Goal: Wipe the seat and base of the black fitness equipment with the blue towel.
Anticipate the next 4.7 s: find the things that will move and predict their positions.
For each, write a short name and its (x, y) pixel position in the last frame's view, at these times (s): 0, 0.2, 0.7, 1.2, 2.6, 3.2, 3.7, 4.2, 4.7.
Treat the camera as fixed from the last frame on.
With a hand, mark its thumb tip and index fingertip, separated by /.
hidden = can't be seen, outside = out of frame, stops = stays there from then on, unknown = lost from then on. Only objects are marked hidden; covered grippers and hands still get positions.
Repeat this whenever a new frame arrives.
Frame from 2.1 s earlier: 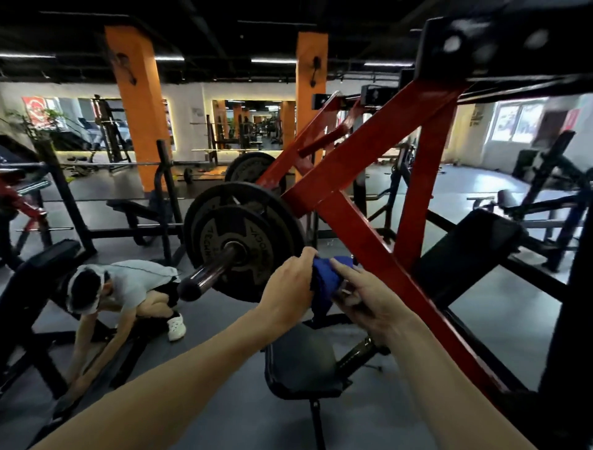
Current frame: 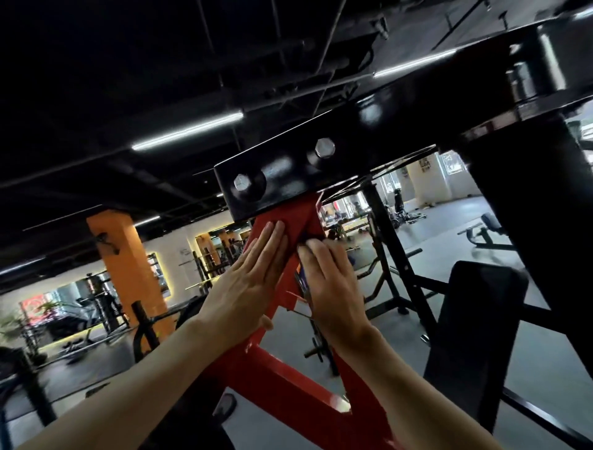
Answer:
blue towel: (302, 276) (304, 269) (309, 251) (273, 350) (230, 385) (227, 395) (237, 360) (287, 372) (370, 434)
left hand: (272, 344)/(278, 236) (273, 346)/(279, 237) (281, 336)/(280, 234) (216, 372)/(221, 300) (224, 366)/(223, 312) (205, 380)/(219, 337) (202, 378)/(217, 337) (204, 381)/(214, 335) (311, 435)/(313, 377)
right hand: (303, 264)/(304, 241) (306, 255)/(306, 235) (312, 244)/(310, 227) (273, 361)/(274, 332) (227, 386)/(229, 364) (231, 384)/(225, 364) (239, 361)/(239, 339) (266, 401)/(255, 389) (373, 446)/(367, 409)

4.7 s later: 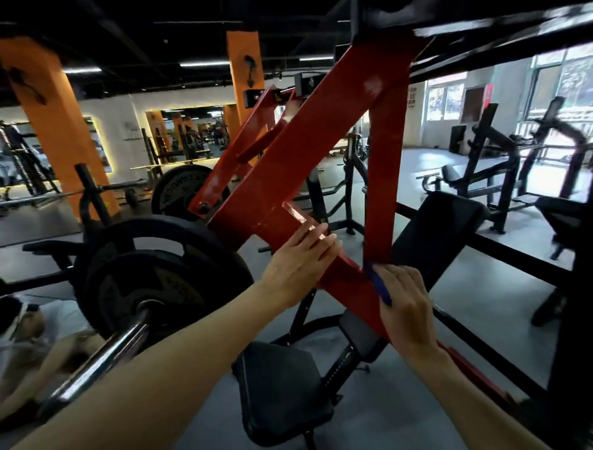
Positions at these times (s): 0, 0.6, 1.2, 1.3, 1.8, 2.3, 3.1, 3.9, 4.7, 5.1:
blue towel: (380, 284) (373, 292) hidden hidden hidden (317, 222) (373, 260) (395, 302) (400, 289) (405, 305)
left hand: (325, 281)/(336, 239) (334, 287)/(337, 254) (326, 284)/(336, 243) (323, 276)/(337, 243) (329, 263)/(336, 241) (270, 220)/(279, 174) (329, 286)/(331, 245) (360, 281)/(394, 257) (363, 278)/(391, 254) (361, 282)/(389, 257)
right hand: (380, 292)/(382, 267) (365, 297)/(373, 276) (348, 282)/(352, 252) (363, 294)/(360, 261) (363, 274)/(358, 262) (322, 230)/(325, 208) (356, 274)/(357, 263) (392, 312)/(395, 291) (402, 294)/(396, 279) (395, 309)/(391, 291)

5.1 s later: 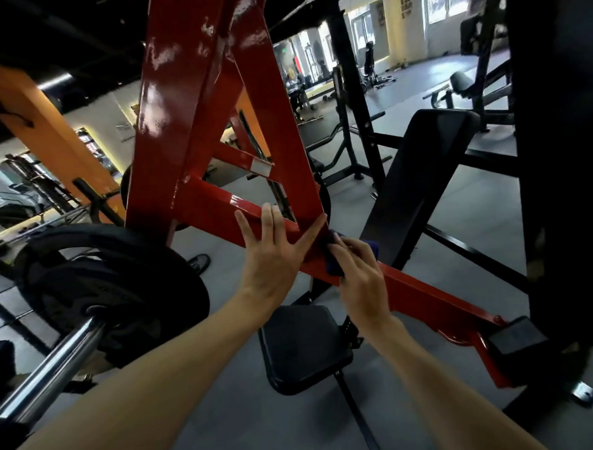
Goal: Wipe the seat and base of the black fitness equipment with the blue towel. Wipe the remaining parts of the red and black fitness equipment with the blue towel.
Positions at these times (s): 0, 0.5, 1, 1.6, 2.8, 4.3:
blue towel: (348, 256) (325, 253) (365, 296) (429, 363) (463, 355) (461, 364)
left hand: (296, 242)/(317, 210) (273, 260)/(286, 225) (289, 270)/(288, 226) (325, 315)/(331, 277) (496, 385)/(465, 352) (472, 390)/(447, 359)
right hand: (336, 263)/(333, 244) (323, 268)/(320, 244) (348, 262)/(332, 227) (424, 358)/(423, 336) (466, 352)/(458, 348) (457, 366)/(456, 364)

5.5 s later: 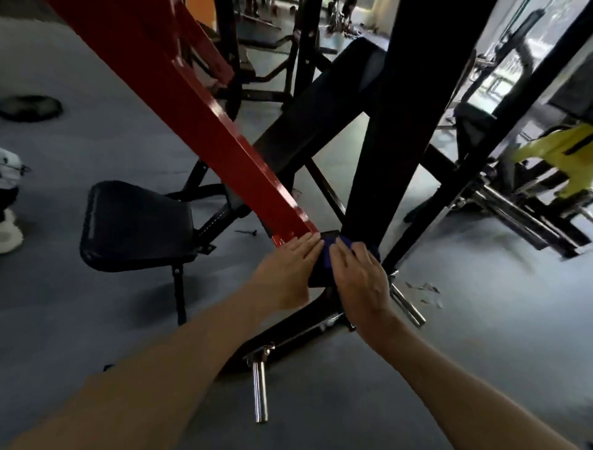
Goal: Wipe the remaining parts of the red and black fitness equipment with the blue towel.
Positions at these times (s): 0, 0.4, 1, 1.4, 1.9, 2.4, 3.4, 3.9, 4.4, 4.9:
blue towel: (335, 253) (346, 265) (339, 284) (339, 283) (319, 348) (270, 379) (268, 363) (229, 372) (239, 365) (243, 365)
left hand: (306, 277)/(324, 233) (311, 272)/(336, 240) (327, 262)/(358, 252) (319, 272)/(363, 260) (322, 285)/(354, 266) (234, 349)/(258, 336) (265, 337)/(281, 348) (239, 343)/(254, 365) (232, 352)/(251, 365) (233, 354)/(252, 360)
right hand: (342, 275)/(341, 250) (338, 275)/(349, 259) (333, 295)/(350, 278) (331, 292)/(350, 276) (319, 356)/(315, 363) (271, 386)/(266, 380) (259, 352)/(265, 349) (229, 376)/(235, 371) (236, 367)/(247, 362) (237, 364)/(250, 364)

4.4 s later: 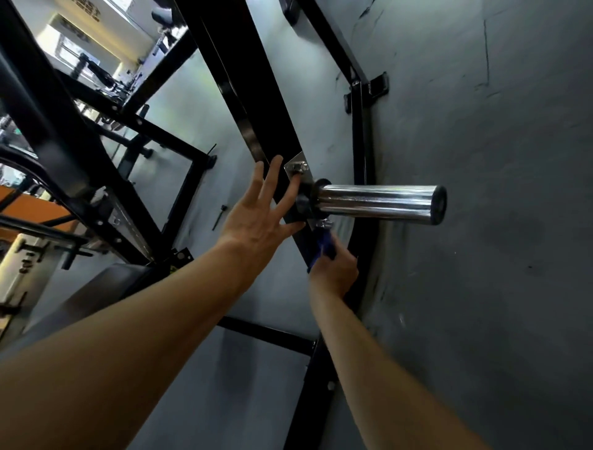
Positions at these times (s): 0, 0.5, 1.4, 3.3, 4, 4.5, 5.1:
blue towel: (324, 247) (317, 232) (299, 171) (321, 294) (337, 313) (316, 334) outside
left hand: (275, 242)/(316, 212) (276, 238)/(309, 208) (257, 173)/(284, 124) (302, 349)/(292, 310) (324, 443)/(290, 399) (323, 429)/(289, 390) outside
right hand: (325, 253)/(325, 231) (312, 245)/(320, 217) (296, 186)/(308, 169) (334, 302)/(320, 300) (357, 325)/(339, 325) (330, 347)/(317, 349) outside

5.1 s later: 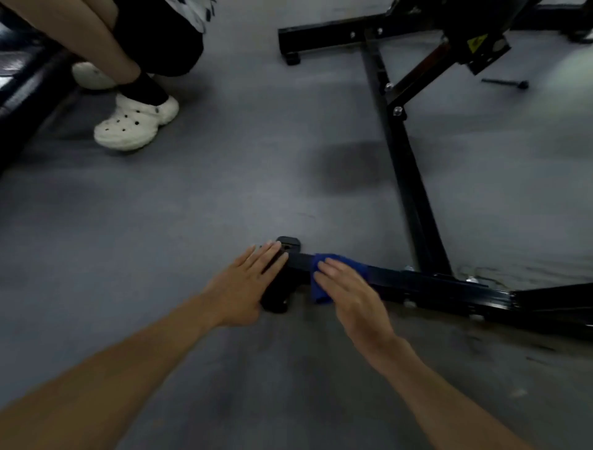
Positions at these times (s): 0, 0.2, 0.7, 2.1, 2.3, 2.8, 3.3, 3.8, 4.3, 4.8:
blue towel: (334, 276) (266, 300) (257, 294) hidden hidden hidden hidden hidden hidden hidden
left hand: (253, 304)/(283, 248) (227, 320)/(251, 264) (232, 300)/(253, 258) unknown
right hand: (331, 289)/(318, 272) (275, 303)/(268, 294) (271, 315)/(265, 296) unknown

